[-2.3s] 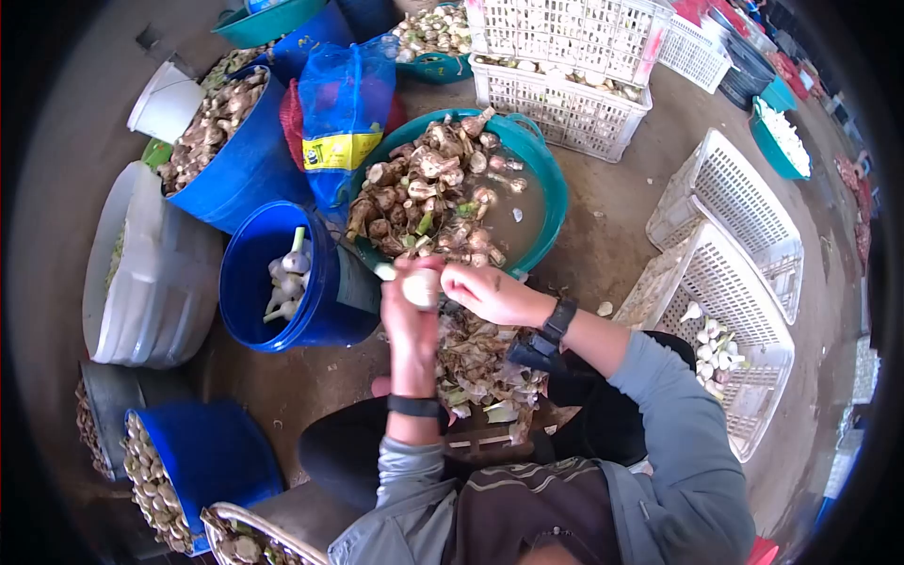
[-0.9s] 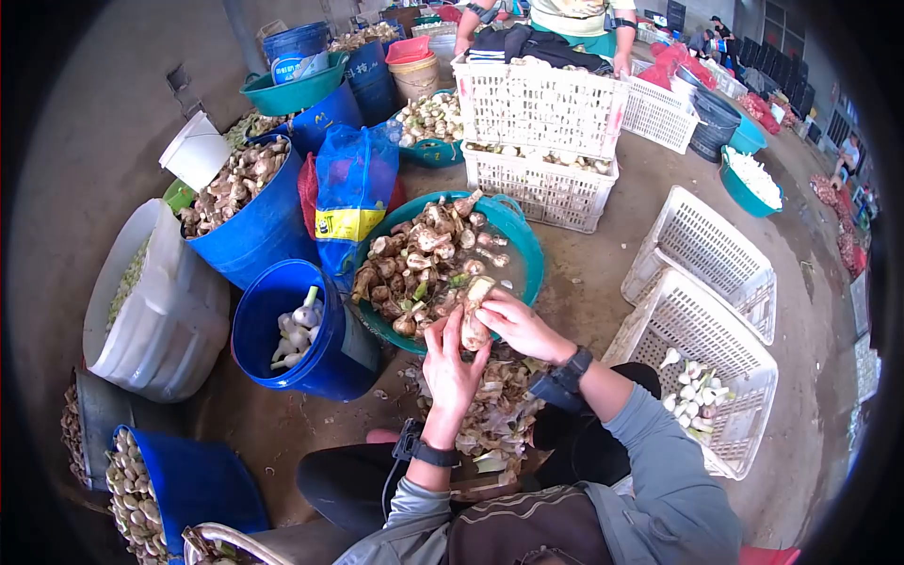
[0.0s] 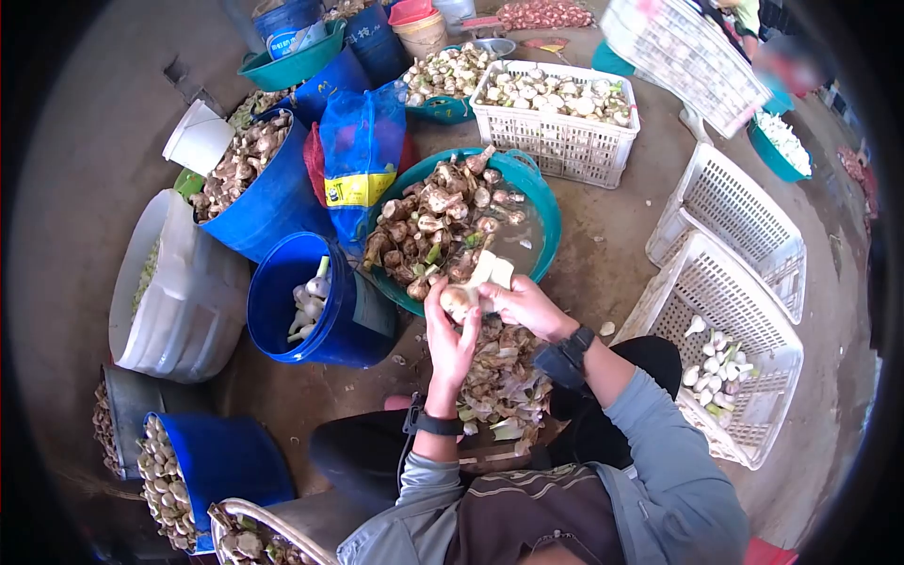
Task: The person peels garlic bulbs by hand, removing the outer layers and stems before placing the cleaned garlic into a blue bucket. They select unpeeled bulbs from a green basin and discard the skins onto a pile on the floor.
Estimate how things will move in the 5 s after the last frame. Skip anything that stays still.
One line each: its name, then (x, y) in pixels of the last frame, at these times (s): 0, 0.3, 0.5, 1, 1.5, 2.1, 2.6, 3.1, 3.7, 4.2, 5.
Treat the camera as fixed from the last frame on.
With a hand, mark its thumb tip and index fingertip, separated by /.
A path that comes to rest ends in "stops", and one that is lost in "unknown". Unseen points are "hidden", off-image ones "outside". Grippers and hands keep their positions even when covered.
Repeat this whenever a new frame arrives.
garlic bulb: (458, 301) (465, 302) (456, 302) (466, 312) (440, 310) (411, 319) (356, 273) hidden hidden hidden hidden
garlic bulb with green stem: hidden hidden hidden hidden hidden hidden hidden hidden (454, 233) (455, 294) (471, 308)
left hand: (474, 304)/(441, 278) (429, 294)/(459, 293) (468, 298)/(454, 289) (451, 306)/(459, 292) (441, 296)/(440, 295) (387, 308)/(403, 295) (331, 270)/(343, 264) (478, 277)/(475, 257) (476, 249)/(443, 220) (481, 310)/(444, 267) (443, 296)/(473, 284)
right hand: (485, 288)/(475, 290) (490, 283)/(477, 272) (495, 278)/(479, 270) (502, 266)/(492, 276) (472, 317)/(477, 311) (502, 334)/(505, 323) (457, 365)/(455, 360) (481, 220)/(474, 219) (457, 226)/(450, 221) (473, 278)/(475, 273) (486, 298)/(479, 300)

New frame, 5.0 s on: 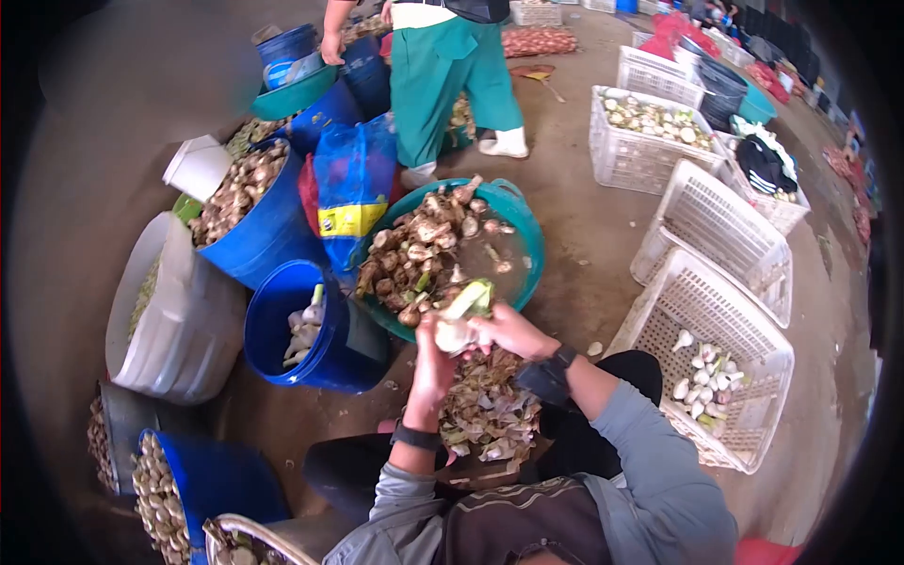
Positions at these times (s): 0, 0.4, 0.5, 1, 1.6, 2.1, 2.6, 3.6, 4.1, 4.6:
garlic bulb with green stem: (455, 329) (442, 325) (440, 326) (440, 318) (458, 339) (408, 339) (363, 336) (282, 327) stops
garlic bulb with long stem: (501, 264) (501, 264) (501, 264) (501, 264) (501, 264) (501, 264) (501, 264) (488, 315) (458, 319) (446, 325)
left hand: (429, 319)/(457, 308) (418, 320)/(404, 301) (403, 311)/(421, 296) (405, 311)/(450, 301) (440, 322)/(455, 312) (382, 330)/(396, 315) (303, 286)/(298, 276) (485, 332)/(463, 301) (432, 302)/(460, 294) (450, 316)/(450, 311)
right hand: (469, 320)/(463, 323) (466, 325)/(467, 330) (468, 324)/(469, 315) (476, 312)/(469, 301) (491, 288)/(487, 303) (455, 360)/(455, 352) (512, 256)/(518, 246) (477, 305)/(480, 303) (475, 306)/(466, 302) (474, 307)/(463, 313)

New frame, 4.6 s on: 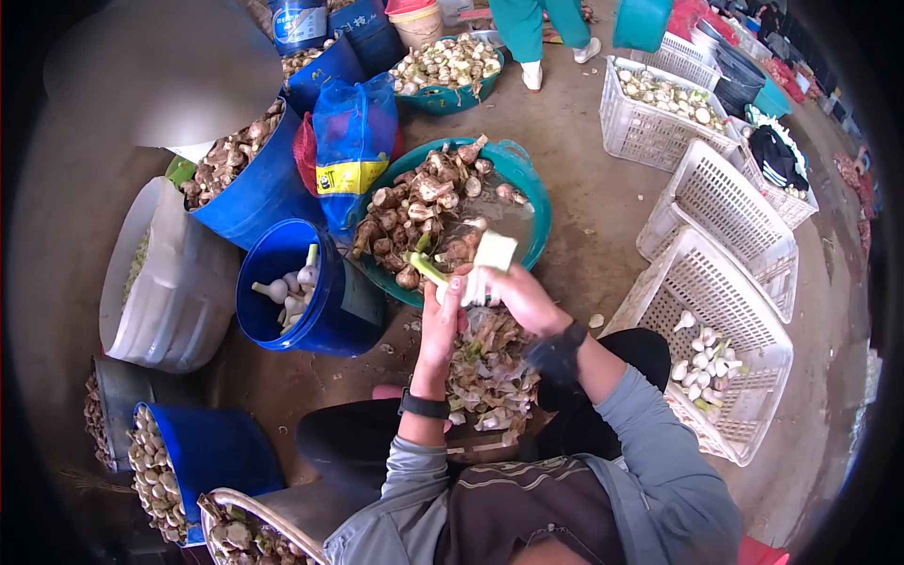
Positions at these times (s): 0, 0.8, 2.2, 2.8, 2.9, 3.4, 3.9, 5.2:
garlic bulb with long stem: (446, 288) (426, 292) hidden hidden hidden hidden hidden hidden
garlic bulb: hidden hidden (464, 273) (468, 293) (466, 293) (466, 287) (479, 290) (452, 296)
left hand: (455, 280)/(454, 275) (392, 278)/(407, 269) (474, 289)/(452, 253) (487, 306)/(464, 272) (486, 304)/(463, 270) (486, 303)/(461, 266) (491, 306)/(472, 268) (438, 296)/(432, 282)
right hand: (481, 271)/(468, 277) (441, 310)/(441, 303) (468, 266)/(460, 263) (481, 275)/(469, 273) (478, 278)/(463, 276) (483, 276)/(468, 272) (482, 274)/(484, 274) (470, 296)/(469, 294)

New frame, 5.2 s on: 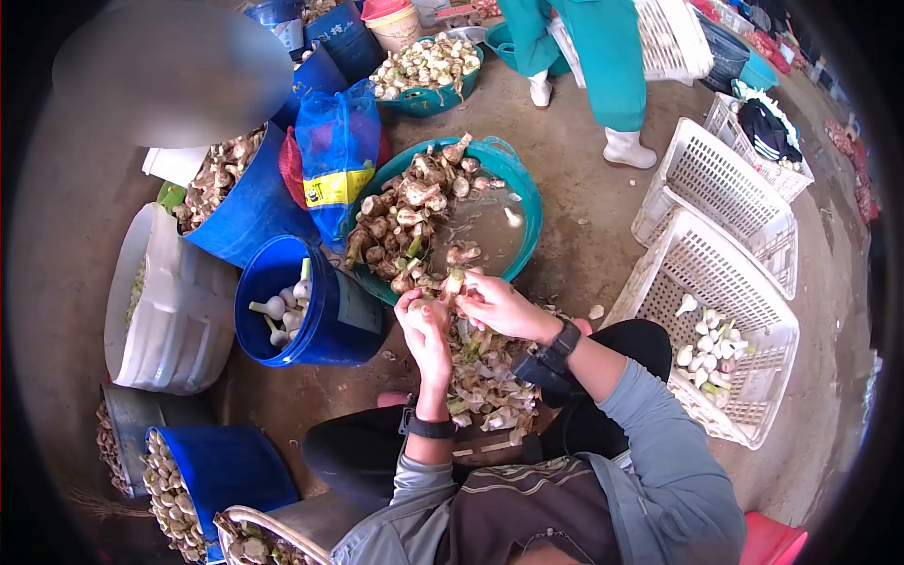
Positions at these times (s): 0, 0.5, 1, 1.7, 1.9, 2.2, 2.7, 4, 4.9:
garlic bulb: (439, 304) (432, 317) (435, 316) (434, 317) (433, 301) (444, 306) (438, 304) (459, 300) (446, 317)
left hand: (424, 305)/(419, 291) (406, 303)/(439, 298) (404, 304)/(429, 294) (399, 305)/(428, 291) (441, 301)/(436, 291) (460, 310)/(446, 297) (446, 304)/(429, 286) (481, 305)/(449, 277) (459, 316)/(437, 296)
right hand: (457, 302)/(456, 300) (459, 288)/(456, 285) (448, 310)/(436, 298) (450, 313)/(440, 314) (456, 297)/(456, 296) (460, 297)/(465, 293) (464, 274)/(458, 282) (470, 266)/(469, 269) (548, 199)/(536, 207)

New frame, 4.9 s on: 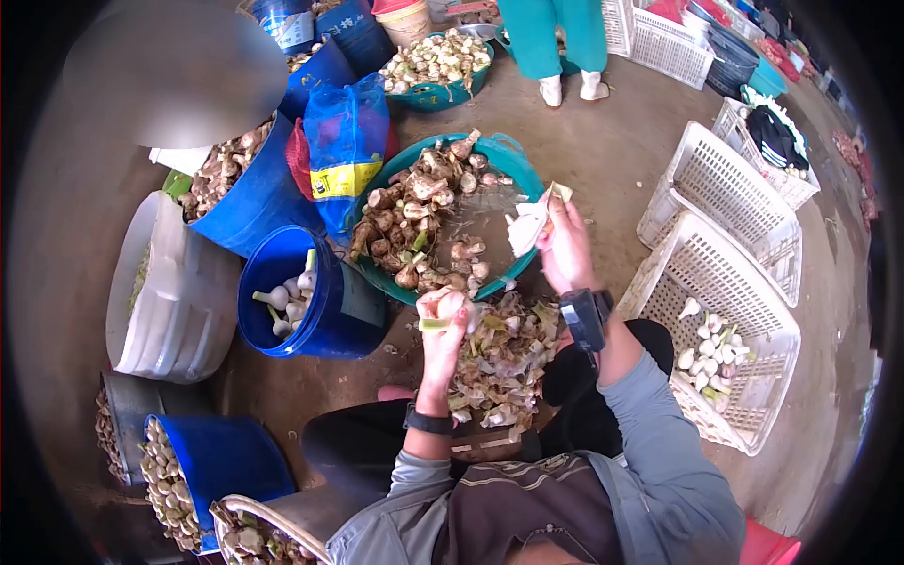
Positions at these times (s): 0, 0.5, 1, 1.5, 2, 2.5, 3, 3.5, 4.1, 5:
garlic bulb: (451, 311) (430, 302) (443, 315) (420, 305) (423, 305) (427, 308) (430, 306) (395, 306) hidden hidden
small white garlic bulb: (516, 224) (516, 224) (516, 224) (516, 224) (516, 224) (516, 224) (516, 224) (516, 224) (492, 221) (381, 249)
left hand: (464, 310)/(442, 289) (454, 313)/(422, 287) (447, 329)/(434, 293) (396, 301)/(393, 287) (406, 290)/(398, 291) (430, 295)/(429, 288) (429, 289)/(432, 290) (369, 293)/(389, 286) (323, 253)/(335, 247) (433, 274)/(407, 246)
right hand: (556, 196)/(543, 204) (460, 295)/(453, 285) (458, 303)/(462, 298) (479, 303)/(475, 294) (450, 317)/(458, 312) (452, 325)/(446, 317) (444, 322)/(439, 314) (468, 342)/(467, 336) (494, 245)/(488, 239) (426, 254)/(421, 248)

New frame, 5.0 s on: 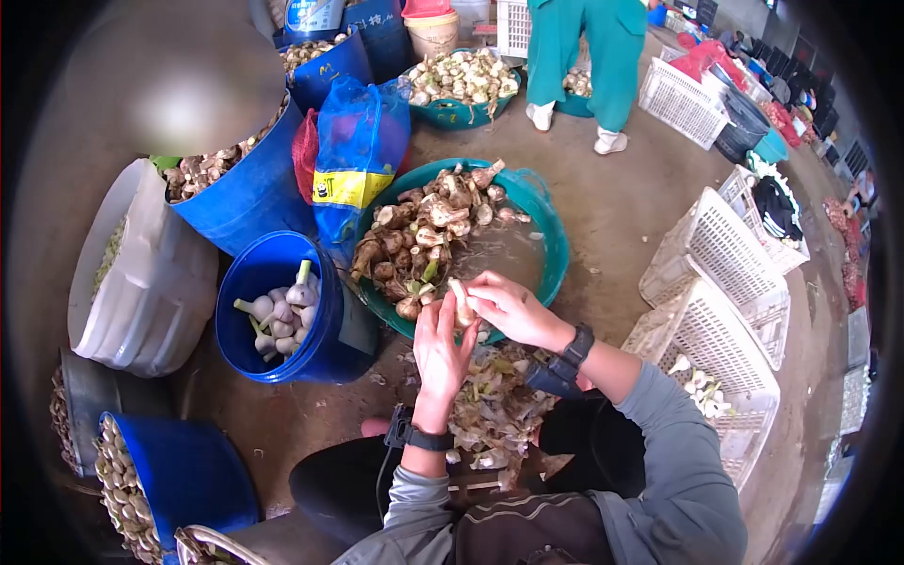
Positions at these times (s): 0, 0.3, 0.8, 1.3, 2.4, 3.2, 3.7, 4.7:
small white garlic bulb: (463, 311) (495, 343) (485, 340) (486, 335) (505, 343) (491, 343) (470, 341) hidden
left hand: (472, 325)/(451, 291) (512, 366)/(497, 323) (467, 332)/(486, 312) (471, 329)/(509, 334) (494, 337)/(505, 323) (477, 353)/(479, 333) (475, 347)/(467, 337) (726, 362)/(731, 307)
right hand: (474, 305)/(467, 295) (515, 341)/(521, 340) (511, 343)/(506, 344) (523, 343)/(523, 342) (552, 308)/(543, 315) (565, 298)/(566, 327) (513, 353)/(511, 340) (487, 378)/(484, 377)

